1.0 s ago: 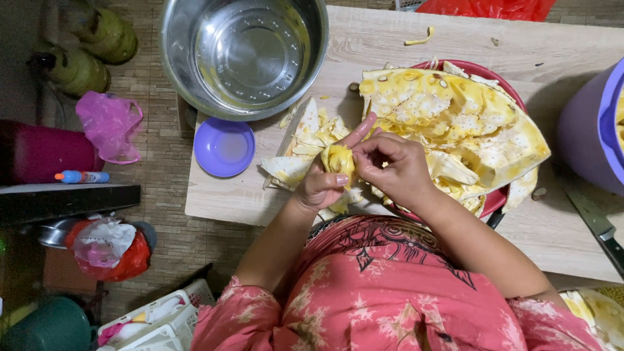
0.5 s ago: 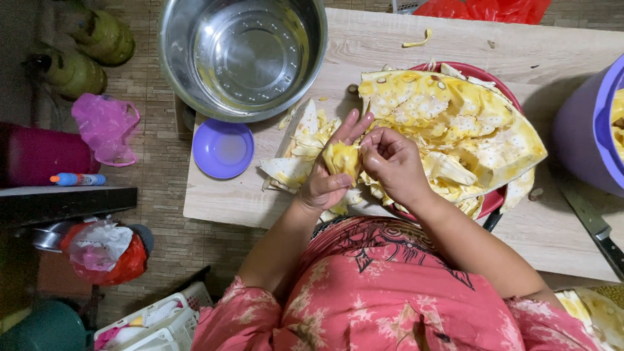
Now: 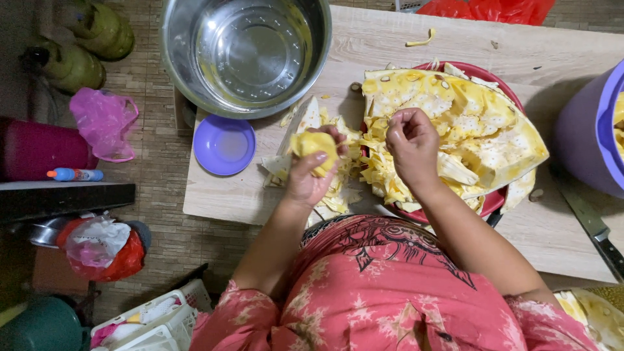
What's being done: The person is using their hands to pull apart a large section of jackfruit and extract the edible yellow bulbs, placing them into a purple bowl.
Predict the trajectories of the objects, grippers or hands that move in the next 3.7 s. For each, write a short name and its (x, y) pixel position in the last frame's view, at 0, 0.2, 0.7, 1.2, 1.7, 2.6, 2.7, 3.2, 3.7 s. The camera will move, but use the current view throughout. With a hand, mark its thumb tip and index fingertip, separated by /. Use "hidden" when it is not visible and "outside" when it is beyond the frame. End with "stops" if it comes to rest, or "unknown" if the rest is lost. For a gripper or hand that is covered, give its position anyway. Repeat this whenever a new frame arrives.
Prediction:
yellow jackfruit bulb: (315, 150) (299, 136) (462, 156) hidden hidden hidden hidden hidden hidden
yellow jackfruit bulb: hidden hidden hidden hidden (421, 142) (395, 160) (401, 161) (359, 137) (458, 149)
pale fibrous jackfruit strip: hidden hidden hidden hidden (439, 159) (422, 172) (426, 163) (399, 162) hidden
left hand: (328, 154)/(325, 133) (323, 141)/(304, 107) (444, 172)/(436, 143) (451, 188)/(467, 168) (423, 144)/(416, 126) (399, 169)/(387, 146) (398, 170)/(396, 147) (356, 132)/(359, 123) (461, 171)/(449, 137)
right hand: (392, 122)/(391, 121) (354, 170)/(345, 153) (451, 152)/(453, 148) outside (427, 168)/(448, 136) (416, 159)/(413, 168) (415, 166)/(417, 164) (412, 169)/(412, 164) (440, 162)/(464, 128)

